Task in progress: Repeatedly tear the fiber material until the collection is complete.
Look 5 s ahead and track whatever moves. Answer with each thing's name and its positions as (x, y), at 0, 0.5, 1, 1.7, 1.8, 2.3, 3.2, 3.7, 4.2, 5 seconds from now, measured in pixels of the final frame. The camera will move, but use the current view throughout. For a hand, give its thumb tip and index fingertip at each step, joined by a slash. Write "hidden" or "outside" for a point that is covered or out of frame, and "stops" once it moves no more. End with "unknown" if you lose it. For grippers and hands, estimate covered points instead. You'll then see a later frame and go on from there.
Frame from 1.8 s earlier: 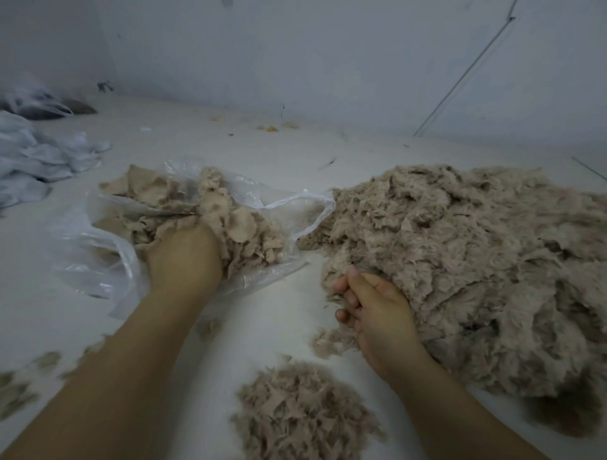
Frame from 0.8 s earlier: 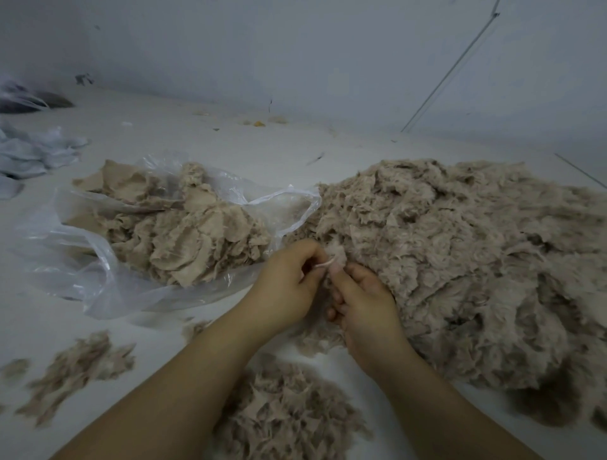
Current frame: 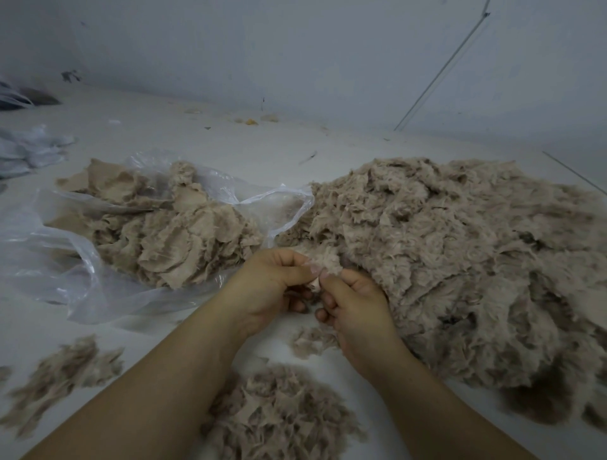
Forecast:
beige fiber piece: (324, 263) (319, 264) (318, 263) (307, 276) (316, 275) (312, 286) (315, 277) hidden hidden hidden
left hand: (321, 270)/(321, 276) (312, 273)/(310, 274) (306, 262)/(306, 268) (292, 251)/(291, 265) (277, 244)/(279, 257) (312, 257)/(305, 284) (317, 272)/(308, 277) (164, 240)/(164, 239) (196, 256)/(196, 251) (219, 229)/(223, 233)
right hand: (317, 269)/(320, 293) (319, 269)/(314, 242) (306, 269)/(306, 268) (323, 269)/(314, 284) (327, 268)/(320, 281) (321, 272)/(308, 285) (327, 261)/(312, 286) (326, 263)/(313, 292) (324, 264)/(312, 290) (321, 268)/(309, 290)

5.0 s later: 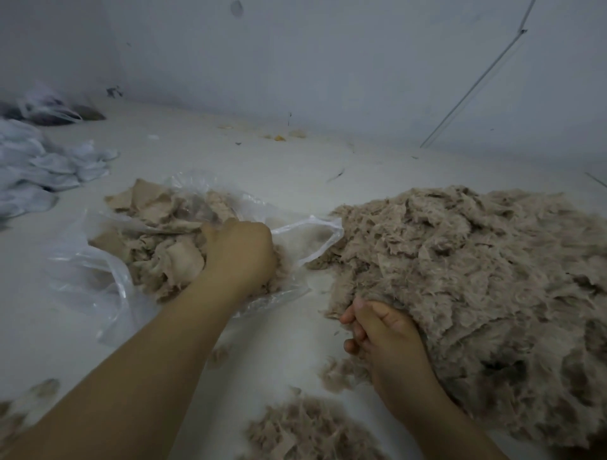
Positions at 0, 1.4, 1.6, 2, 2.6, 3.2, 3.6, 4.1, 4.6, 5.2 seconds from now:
beige fiber piece: hidden (352, 288) (363, 300) (355, 301) (343, 307) (333, 322) (337, 306) (350, 309) (351, 304) (354, 317)
left hand: (252, 251)/(256, 256) (343, 298)/(341, 303) (350, 313)/(355, 320) (345, 292)/(346, 308) (339, 294)/(336, 305) (327, 300)/(320, 312) (336, 293)/(333, 307) (338, 276)/(331, 307) (341, 303)/(328, 298) (318, 312)/(318, 312)
right hand: (353, 298)/(342, 322) (359, 290)/(358, 315) (359, 288)/(359, 325) (356, 304)/(343, 313) (337, 309)/(338, 329) (348, 299)/(342, 318) (355, 299)/(351, 313) (357, 295)/(342, 309) (359, 304)/(353, 313) (359, 293)/(354, 317)

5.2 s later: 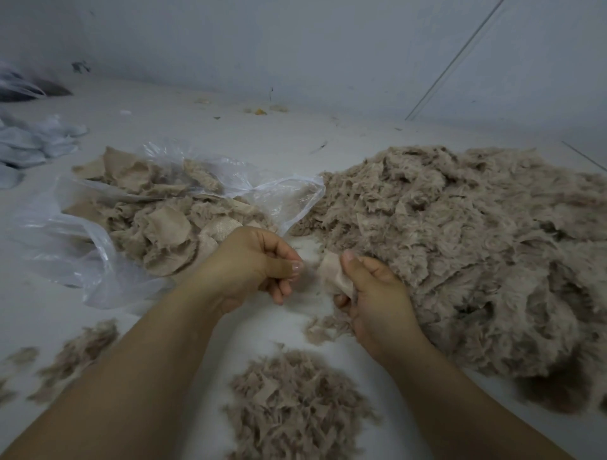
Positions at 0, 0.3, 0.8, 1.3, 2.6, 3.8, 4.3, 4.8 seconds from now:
beige fiber piece: (335, 274) (331, 276) (242, 203) (211, 212) stops
beige fiber piece: hidden hidden hidden hidden hidden (336, 282) (327, 295) (326, 277)
left hand: (299, 271)/(298, 271) (320, 273)/(309, 286) (232, 204)/(228, 212) (300, 297)/(285, 308) (316, 261)/(318, 270) (333, 286)/(331, 255) (306, 308)/(309, 308) (316, 263)/(317, 271)
right hand: (339, 251)/(334, 274) (339, 250)/(324, 273) (345, 250)/(335, 274) (355, 247)/(343, 271) (361, 245)/(343, 265) (338, 249)/(320, 271) (340, 257)/(333, 265) (325, 259)/(316, 273)

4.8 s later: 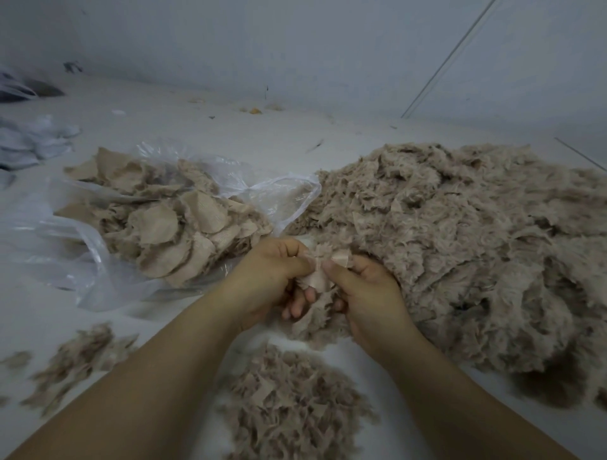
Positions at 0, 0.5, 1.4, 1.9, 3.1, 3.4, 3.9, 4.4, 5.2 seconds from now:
beige fiber piece: (322, 275) (312, 270) (329, 259) (327, 246) (206, 214) stops
beige fiber piece: hidden hidden hidden hidden hidden (326, 266) (323, 247) (332, 256) (326, 263)
left hand: (313, 262)/(313, 269) (299, 227)/(304, 252) (309, 292)/(292, 301) (313, 239)/(308, 253) (335, 277)/(318, 260) (315, 262)/(316, 269) (309, 244)/(316, 253) (329, 262)/(317, 262) (334, 266)/(326, 261)
right hand: (322, 258)/(312, 272) (318, 265)/(321, 282) (332, 255)/(324, 268) (312, 260)/(316, 283) (331, 254)/(319, 269) (343, 247)/(328, 264) (333, 246)/(327, 274) (326, 267)/(338, 283) (316, 276)/(315, 287)

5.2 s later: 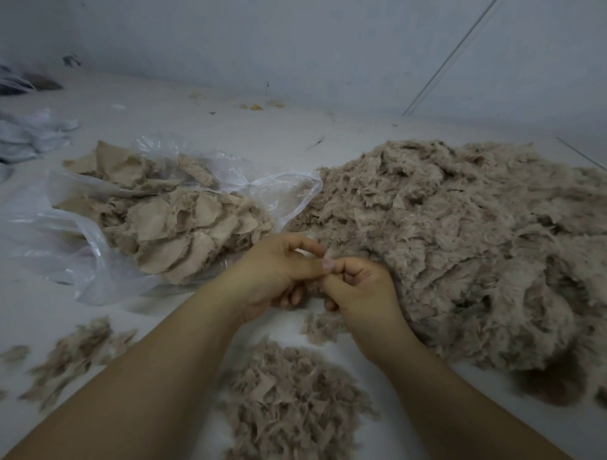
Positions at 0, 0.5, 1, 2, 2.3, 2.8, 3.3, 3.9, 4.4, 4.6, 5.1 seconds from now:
beige fiber piece: (327, 260) (325, 264) (338, 263) (326, 266) (329, 262) (330, 260) (334, 255) (336, 251) (257, 210) (230, 196) (230, 196)
left hand: (335, 263)/(327, 258) (323, 236)/(321, 259) (326, 256)/(300, 258) (318, 297)/(302, 294) (323, 307)/(301, 306) (330, 270)/(315, 283) (292, 319)/(303, 313) (340, 266)/(335, 237) (217, 214)/(223, 207) (302, 217)/(294, 216) (332, 223)/(332, 226)
right hand: (317, 273)/(316, 284) (325, 269)/(322, 275) (343, 266)/(349, 270) (339, 247)/(329, 258) (340, 246)/(330, 255) (344, 247)/(326, 256) (348, 243)/(344, 256) (342, 244)/(336, 268) (360, 243)/(337, 265) stops

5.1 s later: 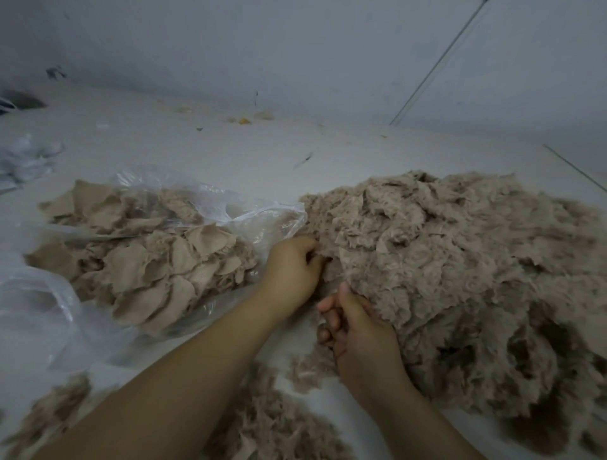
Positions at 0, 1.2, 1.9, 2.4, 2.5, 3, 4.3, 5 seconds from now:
beige fiber piece: hidden (307, 309) (307, 308) (300, 303) (303, 315) (299, 308) (305, 331) (313, 310)
left hand: (318, 256)/(318, 259) (315, 308)/(305, 321) (310, 315)/(305, 313) (302, 311)/(295, 312) (307, 322)/(299, 320) (305, 323)/(306, 291) (316, 317)/(327, 284) (267, 302)/(273, 310)
right hand: (343, 287)/(319, 309) (319, 295)/(307, 311) (319, 295)/(312, 307) (332, 283)/(321, 304) (333, 284)/(320, 302) (314, 297)/(310, 322) (301, 316)/(300, 318) (316, 304)/(312, 311)

